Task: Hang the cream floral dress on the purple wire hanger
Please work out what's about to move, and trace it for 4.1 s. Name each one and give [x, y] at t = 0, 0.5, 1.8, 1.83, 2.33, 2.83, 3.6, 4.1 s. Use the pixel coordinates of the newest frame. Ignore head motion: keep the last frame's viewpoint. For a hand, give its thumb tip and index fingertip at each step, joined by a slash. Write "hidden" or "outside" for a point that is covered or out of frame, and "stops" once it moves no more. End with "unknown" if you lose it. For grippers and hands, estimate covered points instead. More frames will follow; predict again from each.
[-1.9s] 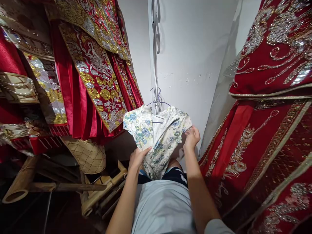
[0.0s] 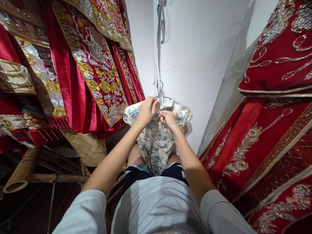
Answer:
cream floral dress: [157, 133] [161, 133] [172, 152] [170, 151] [153, 138] [158, 139] [163, 131] [162, 131]
left hand: [154, 101]/[155, 103] [141, 131]/[141, 128] unknown
right hand: [158, 113]/[159, 118] [166, 134]/[167, 140] [185, 134]/[190, 131] [185, 132]/[189, 127] [169, 116]/[168, 118] [173, 119]/[175, 121] [186, 100]/[186, 107] unknown

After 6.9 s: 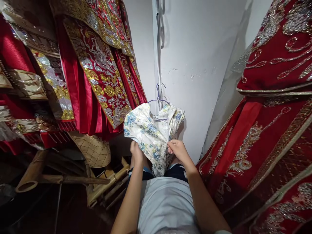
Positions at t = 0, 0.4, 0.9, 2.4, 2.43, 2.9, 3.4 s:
cream floral dress: [154, 135] [157, 130] [155, 130] [162, 133] [163, 133] [163, 152] [175, 155]
left hand: [137, 141]/[142, 138] [163, 150]/[164, 147] [161, 152]/[162, 152] unknown
right hand: [166, 143]/[168, 147] [159, 145]/[160, 150] [162, 103]/[161, 107] [164, 138]/[166, 143] [164, 139]/[166, 144] [172, 125]/[170, 129] [177, 143]/[180, 139]

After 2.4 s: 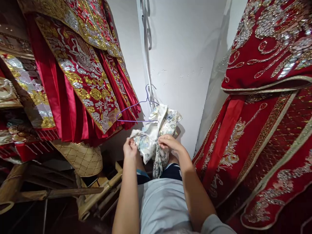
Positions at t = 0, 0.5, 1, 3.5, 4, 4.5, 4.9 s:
cream floral dress: [156, 135] [156, 155] [168, 157] [154, 130] [154, 130] [155, 130] [157, 135]
purple wire hanger: [145, 110] [145, 110] [145, 110] [145, 110] [151, 105] [157, 101] [149, 110]
right hand: [157, 142]/[159, 146] [164, 126]/[162, 131] [169, 145]/[172, 141] [180, 96]/[174, 102] [154, 117]/[153, 112] [186, 105]/[185, 111] [184, 113]/[184, 114]

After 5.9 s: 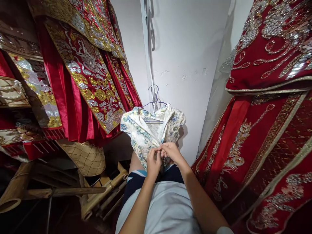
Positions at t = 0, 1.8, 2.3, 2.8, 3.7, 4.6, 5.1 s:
cream floral dress: [154, 133] [161, 132] [158, 153] [165, 153] [154, 143] [154, 142] [161, 138]
right hand: [159, 145]/[158, 150] [165, 141]/[168, 146] [160, 145]/[161, 150] [162, 136]/[163, 135] [171, 121]/[171, 123] [171, 125]/[171, 127] [183, 115]/[185, 115]

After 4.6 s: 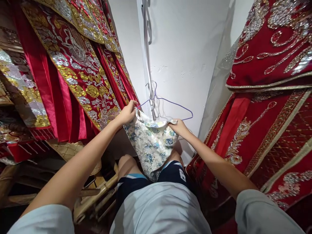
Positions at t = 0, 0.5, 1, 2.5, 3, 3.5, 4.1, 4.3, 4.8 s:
cream floral dress: [151, 142] [158, 137] [156, 136] [143, 137] [147, 136] [146, 137] [146, 133] [147, 133] [151, 139]
left hand: [134, 110]/[137, 106] [132, 107]/[133, 107] [128, 110]/[126, 114] unknown
right hand: [169, 124]/[169, 126] [181, 113]/[183, 113] [180, 108]/[175, 114] [167, 132]/[166, 133] [154, 143]/[155, 149] [158, 149]/[159, 155] [157, 126]/[156, 128] [154, 105]/[154, 106] [152, 112]/[151, 115]

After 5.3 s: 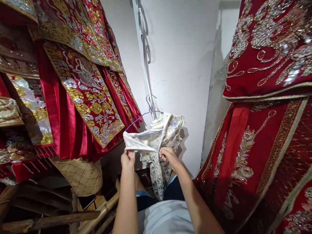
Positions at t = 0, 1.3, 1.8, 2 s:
cream floral dress: [157, 144] [152, 160] [151, 155] [152, 155]
left hand: [129, 141]/[130, 142] [134, 157]/[130, 163] [132, 131]/[134, 129] [134, 124]/[137, 121]
right hand: [160, 152]/[160, 157] [163, 125]/[160, 122] [165, 129]/[165, 132] [168, 130]/[165, 127]

